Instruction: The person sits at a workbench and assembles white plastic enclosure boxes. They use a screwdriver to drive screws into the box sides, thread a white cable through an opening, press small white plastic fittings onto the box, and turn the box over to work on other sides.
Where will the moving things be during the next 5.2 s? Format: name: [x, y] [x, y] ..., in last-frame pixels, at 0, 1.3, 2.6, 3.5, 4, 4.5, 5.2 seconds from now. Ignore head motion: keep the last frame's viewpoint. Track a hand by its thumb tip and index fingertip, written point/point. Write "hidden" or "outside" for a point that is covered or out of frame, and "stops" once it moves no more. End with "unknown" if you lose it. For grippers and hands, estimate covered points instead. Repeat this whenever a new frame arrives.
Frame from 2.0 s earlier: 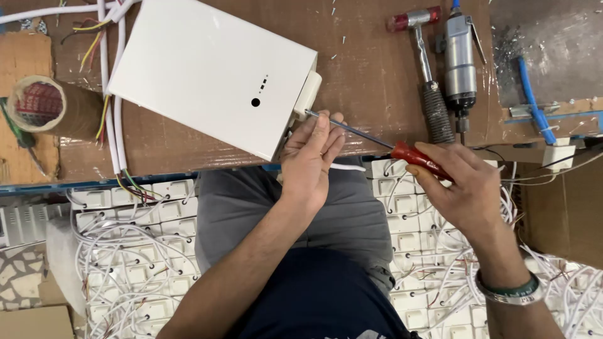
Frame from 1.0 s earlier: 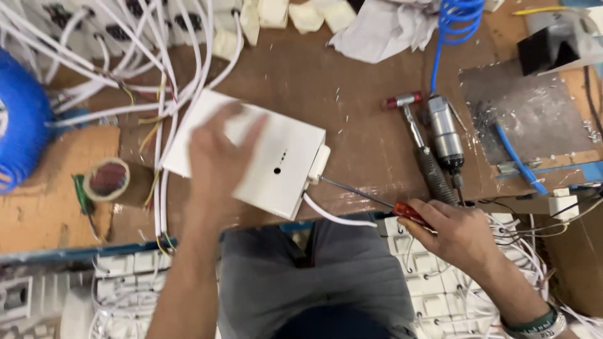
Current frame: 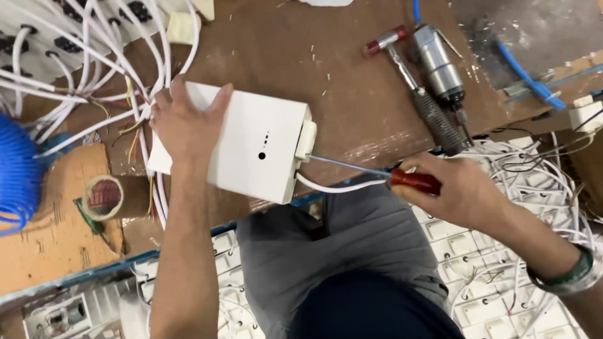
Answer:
left hand: [228, 92]/[178, 78] [221, 100]/[163, 75] [220, 99]/[162, 79] [220, 99]/[161, 80] [220, 100]/[161, 81] [219, 100]/[161, 81] [221, 100]/[169, 81]
right hand: [396, 197]/[402, 179] [399, 176]/[407, 166] [392, 194]/[404, 179] [395, 176]/[398, 186] [392, 175]/[391, 187] [389, 187]/[394, 180] [401, 182]/[399, 173]

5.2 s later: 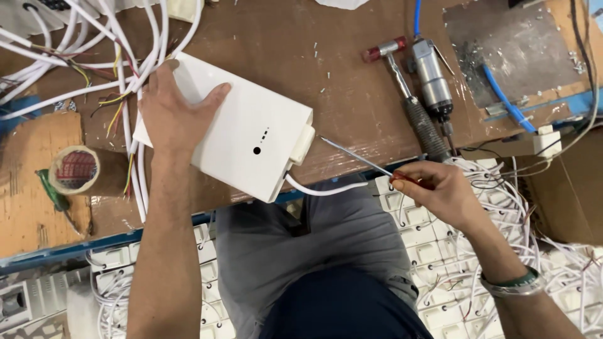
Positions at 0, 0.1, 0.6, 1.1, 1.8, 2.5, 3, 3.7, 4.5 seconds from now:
red-handled screwdriver: [392, 175] [389, 177] [377, 180] [375, 181] [376, 181] [378, 174] [379, 172] [379, 174] [375, 189]
right hand: [397, 185]/[395, 176] [394, 185]/[392, 177] [381, 190]/[380, 181] [383, 177]/[385, 188] [384, 184]/[385, 178] [391, 188]/[391, 183] [392, 182]/[389, 177] [393, 171]/[389, 182] [386, 184]/[382, 202]

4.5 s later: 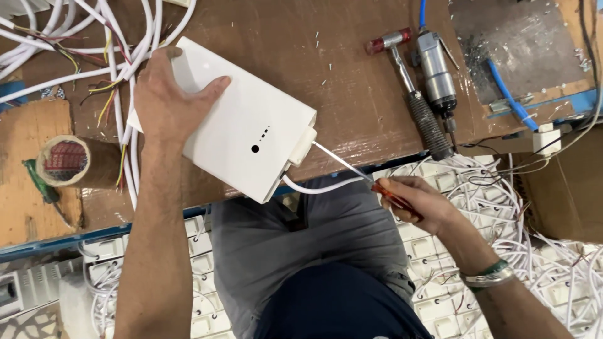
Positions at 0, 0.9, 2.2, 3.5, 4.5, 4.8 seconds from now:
red-handled screwdriver: [373, 184] [376, 179] [372, 177] [373, 201] stops
right hand: [385, 179]/[380, 196] [384, 180]/[377, 191] [375, 188]/[379, 176] [382, 209]/[379, 204] [377, 204]/[373, 206] [380, 202]/[379, 195]

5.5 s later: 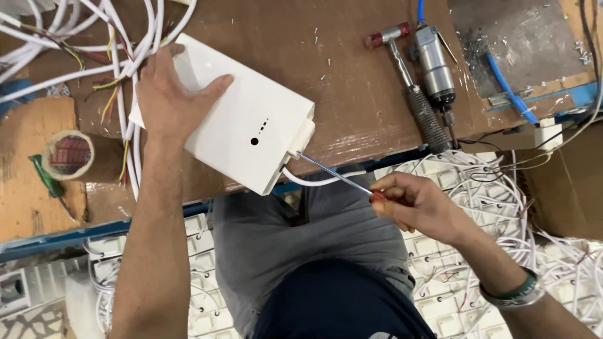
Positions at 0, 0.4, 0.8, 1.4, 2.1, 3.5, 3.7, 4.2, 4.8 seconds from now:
red-handled screwdriver: [372, 195] [381, 175] [375, 174] [377, 172] [381, 168] [375, 199] [373, 199] [374, 195] [389, 191]
right hand: [379, 200]/[373, 195] [383, 188]/[383, 176] [378, 187]/[379, 177] [378, 179]/[378, 181] [381, 185]/[384, 176] [382, 211]/[383, 188] [380, 210]/[384, 186] [382, 203]/[380, 190] [401, 205]/[394, 197]

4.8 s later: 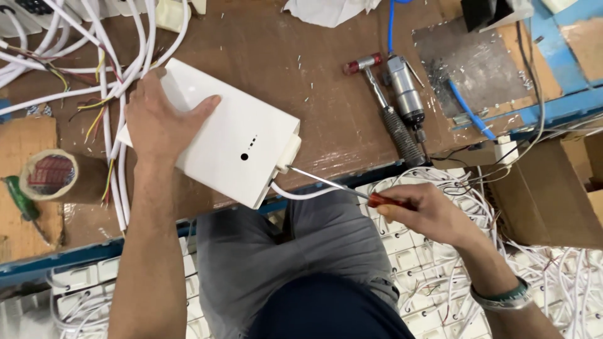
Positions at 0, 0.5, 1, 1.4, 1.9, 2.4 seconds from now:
white enclosure box with attached cable: [211, 132] [213, 132] [214, 133] [214, 134] [319, 110] outside
red-handled screwdriver: [369, 198] [443, 106] [424, 110] stops
left hand: [216, 100]/[163, 73] [211, 97]/[161, 75] [194, 93]/[152, 91] [189, 92]/[152, 101] [254, 81]/[243, 80] [507, 204]/[494, 195]
right hand: [381, 211]/[373, 205] [442, 114]/[450, 104] [309, 191]/[311, 177] [276, 215]/[283, 196] [420, 170]/[394, 182] outside

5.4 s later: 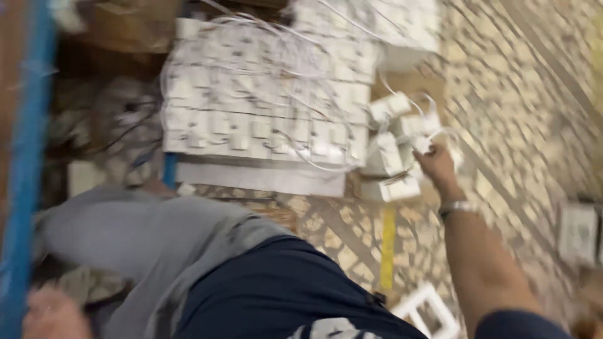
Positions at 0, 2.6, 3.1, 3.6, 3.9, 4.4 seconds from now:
white enclosure box with attached cable: [429, 139] hidden hidden [451, 207] stops
right hand: [417, 153]/[430, 153] outside outside [115, 211]/[121, 205] [132, 236]/[129, 224] [171, 129]/[174, 128]

